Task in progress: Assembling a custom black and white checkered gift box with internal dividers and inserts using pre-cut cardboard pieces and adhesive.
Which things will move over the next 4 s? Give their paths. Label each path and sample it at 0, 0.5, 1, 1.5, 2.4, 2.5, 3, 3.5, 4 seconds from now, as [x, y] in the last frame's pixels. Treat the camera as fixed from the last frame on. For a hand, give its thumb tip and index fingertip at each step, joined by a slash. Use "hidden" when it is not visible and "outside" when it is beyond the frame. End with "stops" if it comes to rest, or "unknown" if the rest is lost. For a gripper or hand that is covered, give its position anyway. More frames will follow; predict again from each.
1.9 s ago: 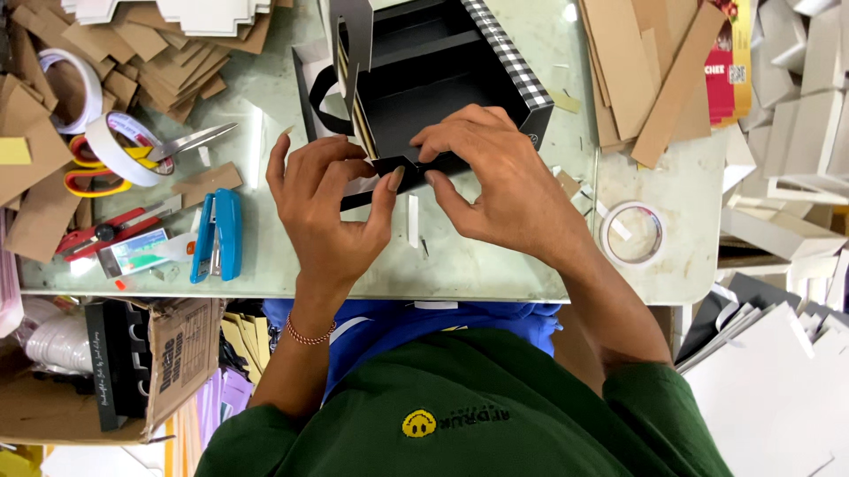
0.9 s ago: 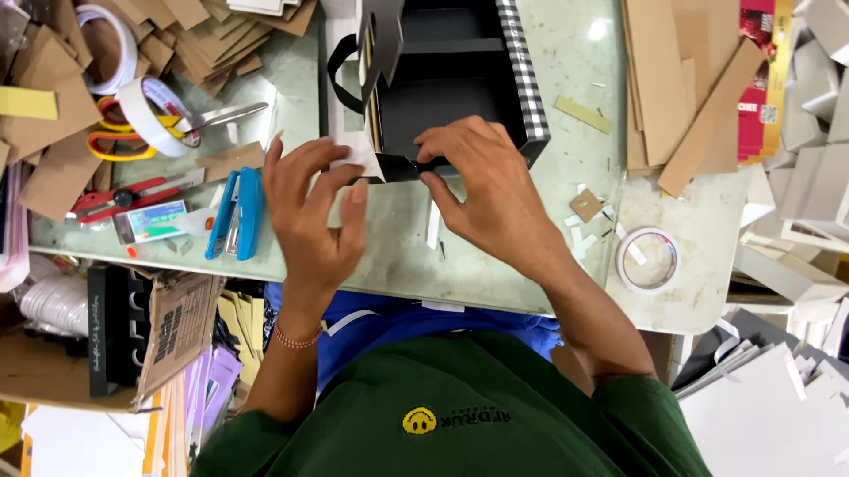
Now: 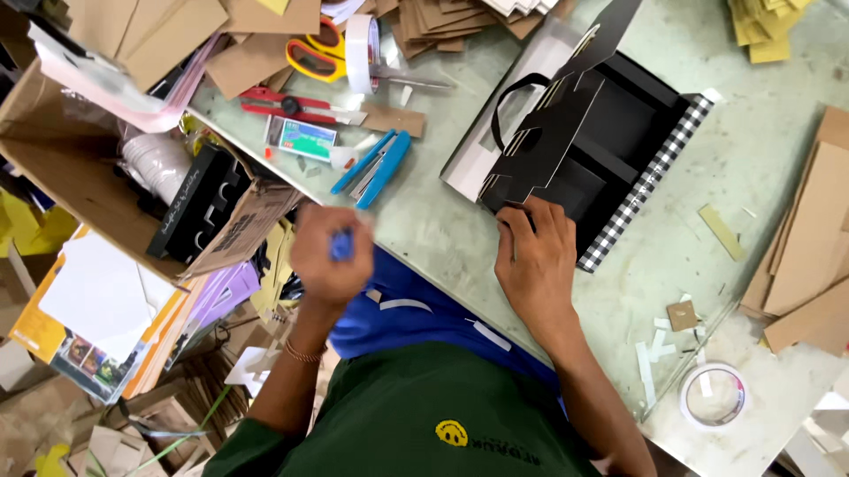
small white glue bottle: [341, 156] [332, 157] [460, 294] [478, 292] [485, 290] stops
left hand: [372, 215]/[364, 211] [357, 160]/[349, 151] [474, 296]/[471, 285] [492, 285]/[498, 280] [496, 280]/[502, 274] stops

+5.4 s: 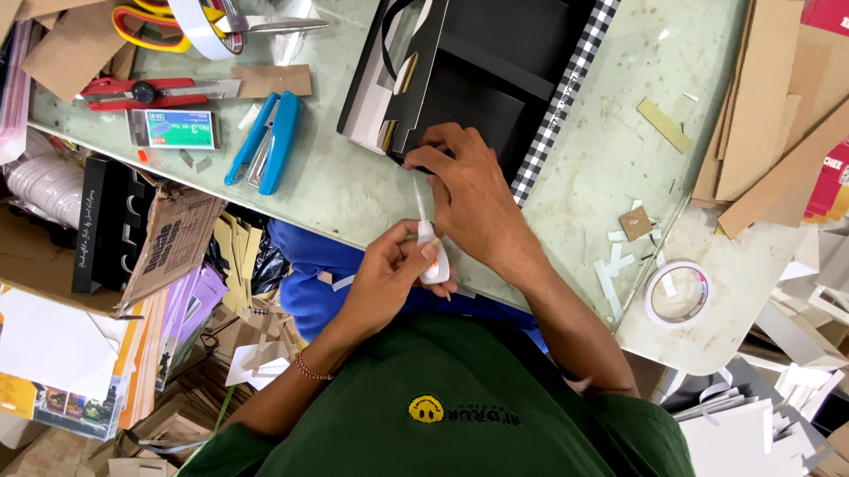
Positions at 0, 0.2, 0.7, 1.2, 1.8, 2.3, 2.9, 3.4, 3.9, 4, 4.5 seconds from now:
small white glue bottle: [432, 256] [415, 259] [335, 212] [335, 210] [337, 210] [331, 212] [327, 215] [326, 215] [325, 217] [324, 216] [317, 218]
left hand: [434, 246]/[443, 235] [420, 257]/[421, 239] [346, 213]/[338, 199] [345, 209]/[339, 195] [347, 211]/[341, 196] [339, 212]/[336, 197] [336, 214]/[330, 199] [336, 214]/[329, 198] [333, 214]/[327, 199] [330, 213]/[324, 199] [324, 214]/[317, 198]
right hand: [437, 178]/[408, 172] [436, 180]/[412, 168] [424, 185]/[430, 179] [423, 181]/[427, 186] [427, 180]/[428, 184] [425, 180]/[427, 177] [420, 175]/[423, 181] [427, 175]/[424, 178] [430, 179]/[425, 169] [429, 181]/[424, 168] [426, 175]/[426, 162]

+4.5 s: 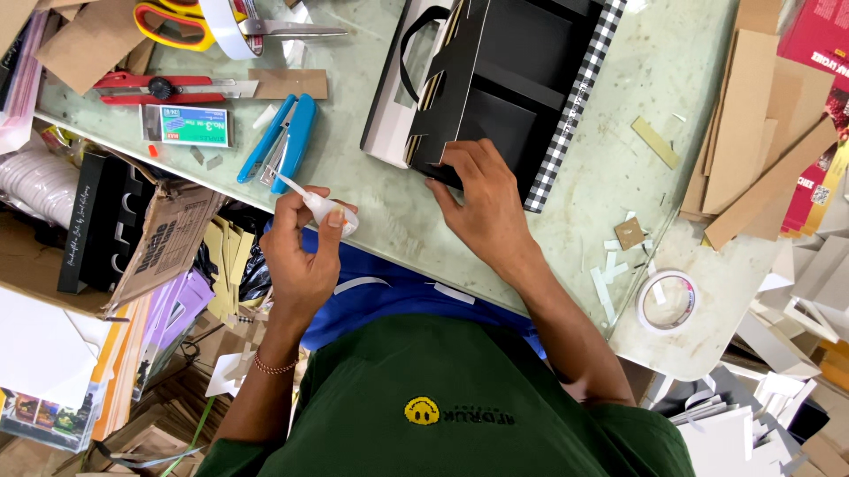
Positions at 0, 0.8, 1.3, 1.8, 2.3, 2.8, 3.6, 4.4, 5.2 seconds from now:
black gift box with checkered edge: [496, 82] [497, 83] [496, 85] [496, 84] [496, 84] [497, 83] [501, 82] [537, 114] [532, 112]
small white glue bottle: [329, 213] [329, 213] [331, 212] [332, 210] [330, 209] [329, 209] [297, 206] [195, 142] [225, 156]
left hand: [337, 210]/[329, 195] [338, 211]/[330, 195] [340, 208]/[334, 194] [342, 207]/[335, 192] [338, 205]/[331, 190] [340, 206]/[332, 192] [312, 207]/[298, 189] [217, 135]/[204, 132] [247, 150]/[229, 135]
right hand: [434, 177]/[436, 164] [438, 177]/[438, 162] [441, 178]/[440, 163] [442, 187]/[443, 167] [441, 180]/[443, 186] [443, 187]/[439, 182] [444, 180]/[445, 185] [593, 216]/[594, 200] [570, 230]/[566, 226]

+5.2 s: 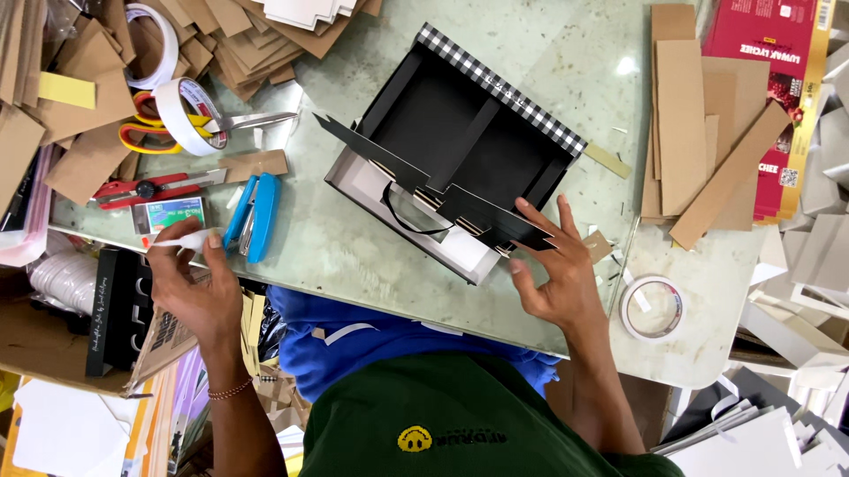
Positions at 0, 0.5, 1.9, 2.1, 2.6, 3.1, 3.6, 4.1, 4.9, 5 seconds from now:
black gift box with checkered edge: [455, 156] [464, 160] [424, 204] [423, 204] [422, 202] [422, 207] [413, 205] [409, 200] [410, 207] [410, 208]
left hand: [209, 234]/[191, 224] [226, 284]/[178, 269] [445, 292]/[424, 263] [446, 292]/[402, 246] [427, 276]/[377, 226] [393, 264]/[373, 230] [366, 218]/[352, 209] [378, 192]/[354, 187] [361, 179]/[335, 149] [361, 176]/[341, 156]
right hand: [510, 258]/[511, 253] [488, 256]/[502, 258] [437, 128]/[412, 115] [435, 130]/[411, 103] [458, 168]/[418, 115] [462, 187]/[448, 123] [441, 154]/[434, 105] [424, 157]/[423, 107] [419, 156]/[424, 127] [416, 155]/[417, 128]

